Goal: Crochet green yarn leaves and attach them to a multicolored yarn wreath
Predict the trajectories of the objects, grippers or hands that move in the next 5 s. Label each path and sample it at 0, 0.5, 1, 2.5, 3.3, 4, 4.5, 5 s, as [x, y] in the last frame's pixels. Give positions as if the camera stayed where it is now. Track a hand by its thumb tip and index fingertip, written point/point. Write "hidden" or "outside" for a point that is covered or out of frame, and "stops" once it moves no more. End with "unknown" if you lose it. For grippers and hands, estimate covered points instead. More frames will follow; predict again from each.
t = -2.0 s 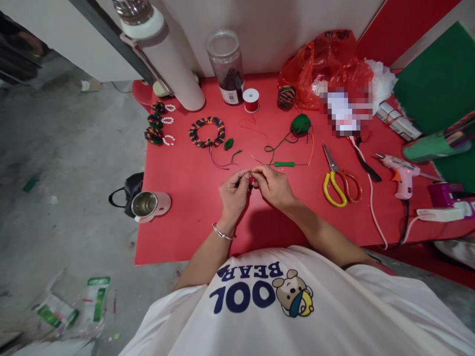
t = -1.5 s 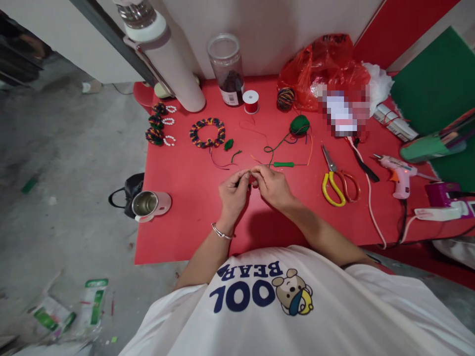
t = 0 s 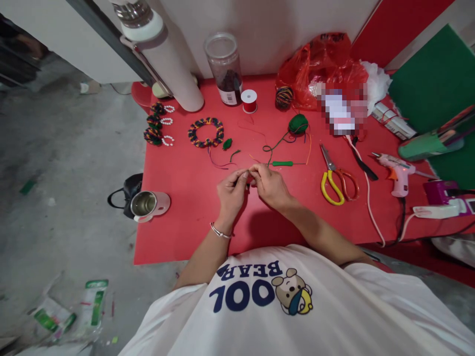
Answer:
green crocheted leaf with yarn tail: [250, 180] [250, 179] [250, 179] [246, 180] [248, 178] [246, 187] [248, 189] [256, 176]
thin yarn needle: hidden hidden hidden hidden hidden [260, 164] [262, 162] [270, 156]
left hand: [248, 173]/[250, 172] [248, 172]/[250, 173] [248, 172]/[251, 174] [242, 170]/[246, 179] [248, 175]/[248, 177] [240, 173]/[241, 175] [248, 174]/[245, 180] [255, 177]/[256, 171]
right hand: [252, 173]/[247, 174] [251, 173]/[247, 175] [250, 175]/[247, 174] [248, 172]/[250, 177] [250, 174]/[252, 178] [252, 169]/[255, 169] [260, 161]/[259, 164] [265, 158]/[260, 152]

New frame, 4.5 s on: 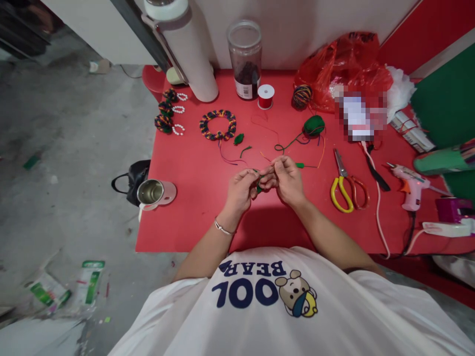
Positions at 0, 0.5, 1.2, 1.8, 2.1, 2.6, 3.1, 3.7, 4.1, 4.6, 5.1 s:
green crocheted leaf with yarn tail: [259, 188] [268, 175] [260, 171] [259, 170] [256, 168] [252, 166] [258, 170] [258, 168] [258, 170] [259, 173] [260, 176]
thin yarn needle: [276, 161] [285, 156] [298, 149] [301, 148] [298, 149] [293, 151] [288, 153] [283, 159] [281, 160] stops
left hand: [261, 172]/[257, 178] [268, 176]/[268, 169] [264, 173]/[261, 170] [260, 171]/[258, 168] [257, 170]/[255, 167] [253, 168]/[250, 164] [253, 172]/[248, 162] [269, 173]/[263, 175] [271, 175]/[262, 161] [271, 173]/[269, 178] [271, 177]/[264, 182]
right hand: [275, 160]/[271, 163] [281, 157]/[275, 151] [289, 150]/[291, 149] [293, 148]/[294, 150] [291, 148]/[293, 152] [289, 148]/[290, 154] [279, 156]/[280, 161] [269, 166]/[269, 168] [268, 167]/[267, 169] [267, 168]/[270, 172] [265, 170]/[265, 173]

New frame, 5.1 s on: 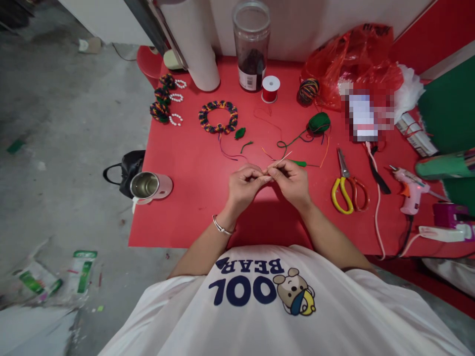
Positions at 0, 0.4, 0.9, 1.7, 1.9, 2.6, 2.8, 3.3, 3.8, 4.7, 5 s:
green crocheted leaf with yarn tail: [262, 174] [262, 176] [265, 169] [246, 156] [244, 155] [245, 155] [244, 154] [244, 153] [245, 154] stops
left hand: [274, 176]/[266, 180] [268, 174]/[263, 168] [269, 169]/[262, 168] [246, 160]/[243, 163] [247, 161]/[243, 163] [245, 158]/[244, 162] stops
right hand: [268, 168]/[267, 171] [276, 160]/[276, 162] [270, 171]/[267, 167] [258, 175]/[256, 174] [261, 173]/[257, 171] [261, 175]/[255, 173] [261, 175]/[255, 175] stops

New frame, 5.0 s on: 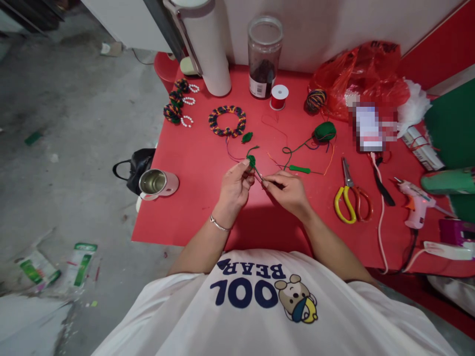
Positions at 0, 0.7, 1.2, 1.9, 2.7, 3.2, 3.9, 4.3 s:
left hand: [250, 158]/[249, 164] [250, 158]/[248, 165] [252, 159]/[249, 167] [252, 159]/[248, 166] [257, 162]/[251, 168] [254, 160]/[250, 165] [248, 157]/[248, 166] [259, 165]/[254, 169]

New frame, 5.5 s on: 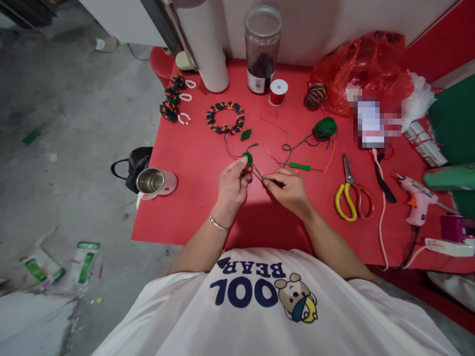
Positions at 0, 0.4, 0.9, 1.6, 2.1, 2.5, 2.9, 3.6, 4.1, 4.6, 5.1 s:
left hand: [248, 155]/[246, 163] [249, 155]/[247, 163] [250, 155]/[247, 163] [250, 157]/[247, 165] [252, 159]/[249, 166] [253, 160]/[251, 166] [254, 160]/[251, 168] [255, 161]/[251, 163] [256, 162]/[252, 164] [255, 161]/[252, 162] [253, 159]/[251, 159]

